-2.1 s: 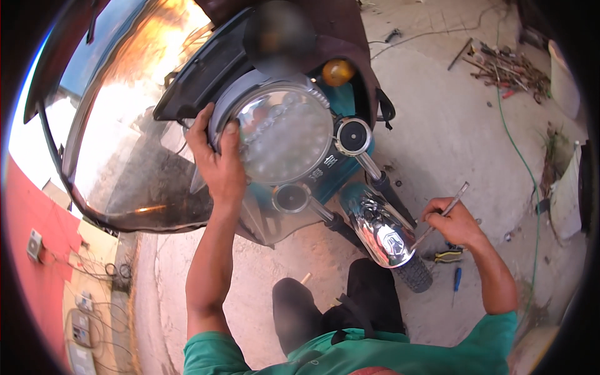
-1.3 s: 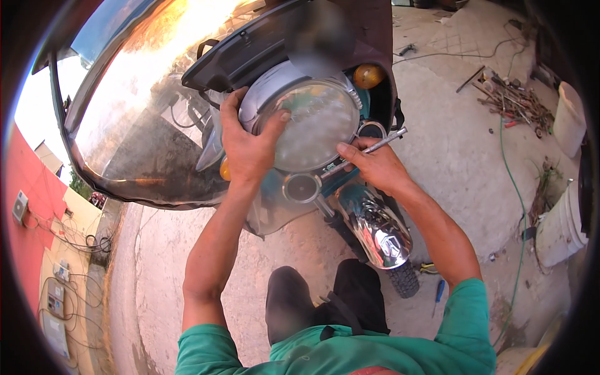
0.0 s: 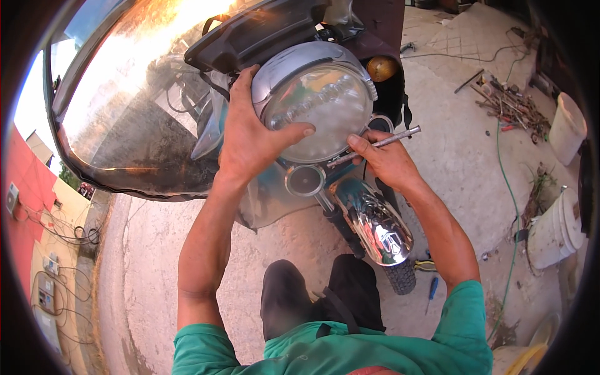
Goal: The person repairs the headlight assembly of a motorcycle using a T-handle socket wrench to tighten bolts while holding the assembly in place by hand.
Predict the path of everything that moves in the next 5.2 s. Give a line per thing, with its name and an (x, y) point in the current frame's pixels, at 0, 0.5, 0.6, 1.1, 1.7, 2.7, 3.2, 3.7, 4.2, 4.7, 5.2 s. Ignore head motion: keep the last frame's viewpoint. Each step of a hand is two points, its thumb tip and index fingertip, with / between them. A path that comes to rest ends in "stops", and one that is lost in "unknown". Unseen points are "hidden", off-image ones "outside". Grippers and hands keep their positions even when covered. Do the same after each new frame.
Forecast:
metal T-handle socket wrench: (374, 146) (371, 148) (372, 149) (464, 183) (486, 150) (438, 88) (435, 83) (426, 88) (404, 107) (435, 81) (404, 53)
left hand: (306, 128)/(254, 71) (307, 133)/(253, 69) (308, 131)/(253, 68) (310, 132)/(254, 70) (309, 107)/(252, 72) (314, 113)/(259, 73) (319, 111)/(262, 71) (312, 114)/(256, 75) (286, 117)/(238, 81) (286, 112)/(240, 77) (285, 110)/(236, 78)
right hand: (348, 137)/(351, 150) (348, 136)/(349, 150) (350, 139)/(350, 153) (464, 190)/(470, 191) (521, 151)/(514, 151) (478, 83)/(468, 79) (475, 82)/(466, 70) (462, 95)/(465, 89) (438, 89)/(436, 98) (490, 45)/(484, 48) (467, 25)/(463, 29)

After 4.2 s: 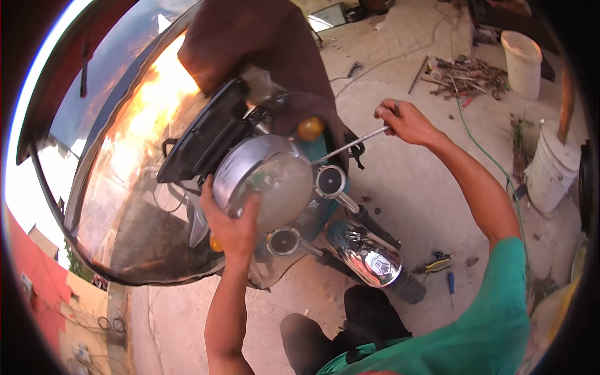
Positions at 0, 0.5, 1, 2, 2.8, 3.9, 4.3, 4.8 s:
metal T-handle socket wrench: (353, 143) (373, 107) (337, 94) (340, 106) (324, 104) (340, 103) (334, 102) (332, 100)
right hand: (377, 114)/(380, 122) (409, 46)/(407, 50) (382, 38)/(382, 42) (391, 70)/(400, 65) (362, 63)/(373, 58) (380, 62)/(370, 67) (394, 65)/(376, 66) (368, 61)/(353, 61)

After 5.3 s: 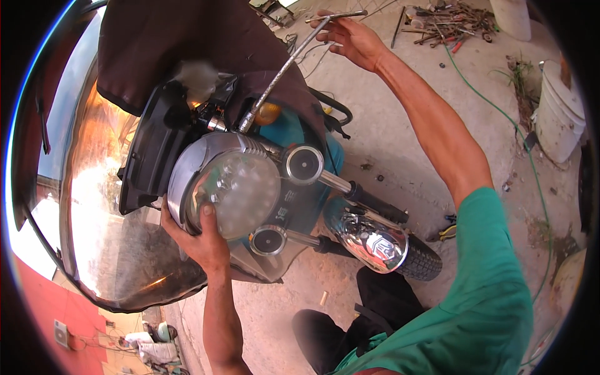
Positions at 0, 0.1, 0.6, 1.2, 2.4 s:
metal T-handle socket wrench: (281, 72) (282, 71) (285, 71) (299, 66) (319, 51)
left hand: (205, 204)/(165, 198) (205, 202)/(164, 197) (204, 202)/(164, 197) (215, 201)/(171, 196) (226, 194)/(171, 190)
right hand: (333, 15)/(314, 13) (335, 13)/(318, 15) (474, 53)/(460, 48) (344, 12)/(325, 12) outside/(338, 16)

